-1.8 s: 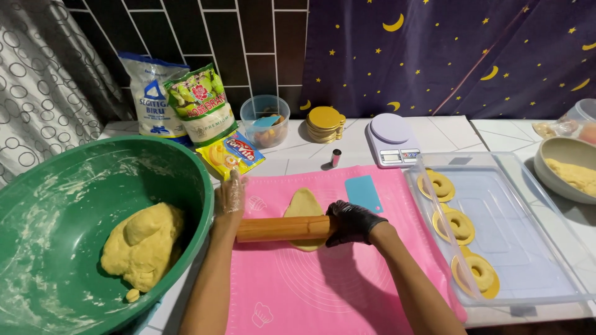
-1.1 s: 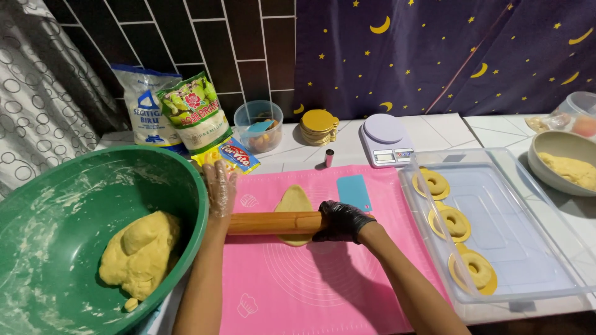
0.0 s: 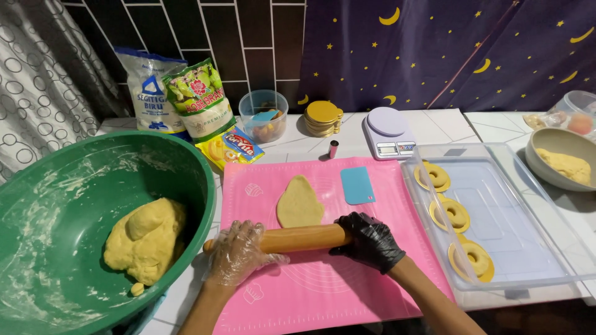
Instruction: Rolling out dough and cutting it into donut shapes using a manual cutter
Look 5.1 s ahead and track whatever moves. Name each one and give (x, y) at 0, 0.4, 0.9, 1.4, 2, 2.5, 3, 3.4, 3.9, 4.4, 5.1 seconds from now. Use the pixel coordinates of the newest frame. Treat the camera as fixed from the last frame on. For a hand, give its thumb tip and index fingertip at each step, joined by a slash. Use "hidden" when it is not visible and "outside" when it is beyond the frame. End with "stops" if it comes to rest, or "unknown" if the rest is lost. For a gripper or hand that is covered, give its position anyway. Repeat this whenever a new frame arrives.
wooden rolling pin: (292, 240) (294, 222) (299, 203) (296, 191) (293, 177) (294, 179) (297, 191) (299, 205) (301, 215) (300, 224) (300, 237)
left hand: (287, 262)/(257, 231) (290, 244)/(261, 215) (286, 191)/(262, 199) (284, 173)/(270, 178) (274, 153)/(270, 158) (276, 157)/(270, 162) (279, 177)/(268, 185) (280, 200)/(270, 195) (295, 218)/(270, 204) (295, 233)/(272, 210) (297, 254)/(273, 228)
right hand: (334, 252)/(339, 222) (330, 237)/(339, 209) (324, 202)/(341, 194) (316, 176)/(326, 178) (304, 149)/(316, 162) (306, 154)/(317, 167) (312, 185)/(320, 185) (319, 207)/(319, 186) (319, 224)/(325, 197) (322, 229)/(328, 207) (314, 245)/(327, 221)

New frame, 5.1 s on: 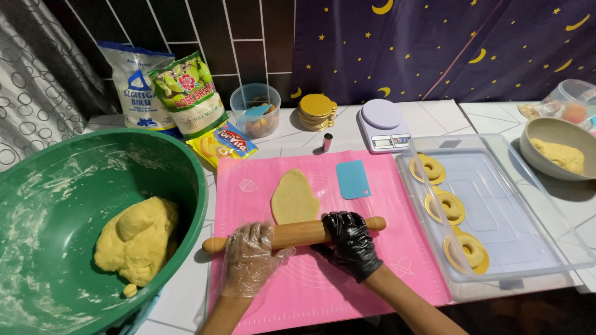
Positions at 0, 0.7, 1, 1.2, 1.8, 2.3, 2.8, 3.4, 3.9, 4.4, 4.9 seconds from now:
wooden rolling pin: (295, 234) (294, 226) (293, 209) (294, 212) (297, 227) (297, 237) (300, 237) (295, 214) (295, 211) (295, 205) (293, 196)
left hand: (293, 251)/(268, 226) (287, 247)/(265, 218) (284, 228)/(267, 199) (286, 233)/(267, 204) (293, 245)/(271, 215) (292, 258)/(273, 227) (293, 258)/(276, 230) (287, 232)/(272, 205) (285, 227)/(273, 201) (289, 216)/(275, 193) (288, 199)/(274, 188)
right hand: (310, 243)/(322, 218) (315, 238)/(325, 212) (311, 224)/(322, 196) (311, 227)/(321, 199) (310, 237)/(327, 214) (311, 248)/(330, 226) (319, 253)/(334, 228) (316, 229)/(320, 196) (309, 227)/(316, 196) (308, 219)/(315, 194) (301, 200)/(319, 187)

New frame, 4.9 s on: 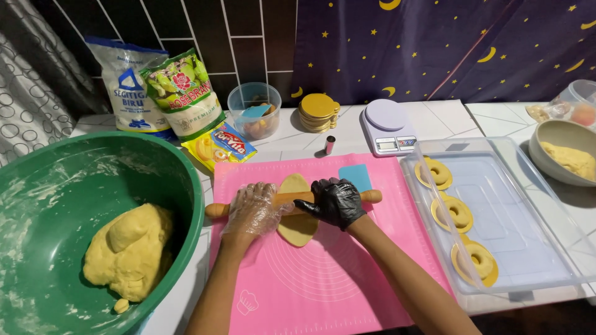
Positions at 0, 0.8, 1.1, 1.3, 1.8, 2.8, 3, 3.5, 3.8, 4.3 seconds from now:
wooden rolling pin: (293, 204) (289, 186) (289, 182) (288, 182) (294, 195) (294, 230) (293, 219) (292, 199) (291, 190) (291, 191)
left hand: (288, 208)/(273, 195) (276, 154)/(271, 162) (270, 147)/(267, 156) (271, 150)/(269, 159) (277, 172)/(270, 183) (282, 235)/(270, 216) (283, 210)/(270, 205) (280, 169)/(264, 165) (273, 153)/(260, 141) (275, 156)/(261, 141)
right hand: (301, 207)/(320, 194) (296, 160)/(315, 169) (288, 151)/(309, 161) (287, 152)/(307, 163) (306, 179)/(320, 184) (318, 234)/(321, 210) (310, 222)/(316, 192) (303, 180)/(314, 159) (304, 163)/(314, 142) (306, 165)/(314, 143)

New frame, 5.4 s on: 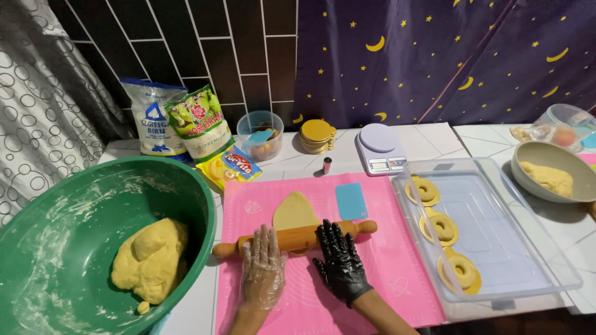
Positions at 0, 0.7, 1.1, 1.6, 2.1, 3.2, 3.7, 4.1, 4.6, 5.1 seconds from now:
wooden rolling pin: (295, 239) (292, 195) (292, 193) (293, 215) (293, 218) (292, 205) (294, 215) (295, 219) (296, 223) (295, 226)
left hand: (281, 255)/(272, 229) (275, 167)/(260, 152) (276, 165)/(261, 147) (280, 217)/(265, 196) (279, 227)/(265, 206) (274, 191)/(262, 181) (274, 208)/(264, 195) (273, 225)/(269, 213) (272, 232)/(270, 218) (277, 230)/(269, 215)
right hand: (316, 256)/(322, 228) (308, 175)/(313, 152) (307, 168)/(314, 145) (313, 218)/(315, 193) (312, 225)/(315, 199) (307, 194)/(315, 175) (318, 212)/(316, 191) (323, 222)/(319, 201) (327, 228)/(319, 211) (336, 234)/(319, 212)

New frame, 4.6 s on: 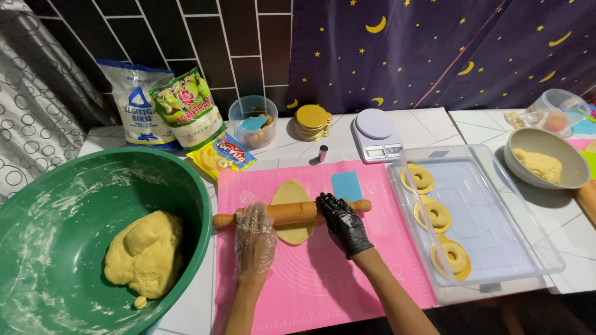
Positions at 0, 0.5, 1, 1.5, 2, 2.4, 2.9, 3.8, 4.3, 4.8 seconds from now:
wooden rolling pin: (292, 213) (292, 217) (292, 217) (294, 223) (294, 230) (295, 238) (296, 249) (294, 220) (292, 209) (294, 213)
left hand: (268, 222)/(267, 208) (274, 221)/(265, 206) (275, 225)/(263, 209) (279, 233)/(267, 215) (274, 240)/(268, 221) (276, 258)/(266, 226) (272, 271)/(262, 248) (275, 237)/(261, 206) (279, 219)/(266, 192) (271, 220)/(268, 201)
right hand: (324, 216)/(316, 200) (333, 223)/(316, 201) (338, 209)/(327, 196) (322, 229)/(323, 205) (329, 236)/(322, 216) (335, 246)/(323, 220) (340, 256)/(331, 234) (330, 226)/(326, 202) (320, 218)/(323, 200) (323, 215)/(328, 211)

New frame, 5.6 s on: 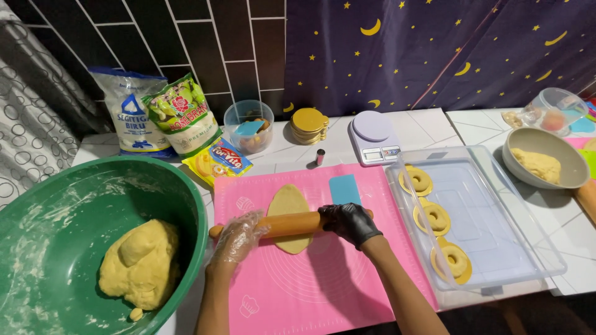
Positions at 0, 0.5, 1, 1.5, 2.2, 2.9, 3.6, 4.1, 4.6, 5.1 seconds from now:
wooden rolling pin: (292, 224) (292, 225) (292, 224) (292, 229) (296, 243) (293, 231) (292, 229) (293, 226) (291, 218) (290, 203)
left hand: (264, 225)/(263, 212) (268, 234)/(264, 215) (269, 240)/(264, 216) (273, 244)/(266, 217) (273, 259)/(271, 237) (276, 239)/(262, 214) (279, 240)/(259, 214) (281, 232)/(260, 209) (277, 214)/(256, 195) (273, 183)/(251, 169)
right hand: (325, 227)/(337, 221) (315, 232)/(319, 211) (323, 232)/(333, 217) (324, 235)/(330, 214) (327, 249)/(329, 236) (322, 233)/(322, 211) (320, 237)/(321, 212) (317, 237)/(320, 209) (305, 220)/(316, 189) (303, 191)/(314, 169)

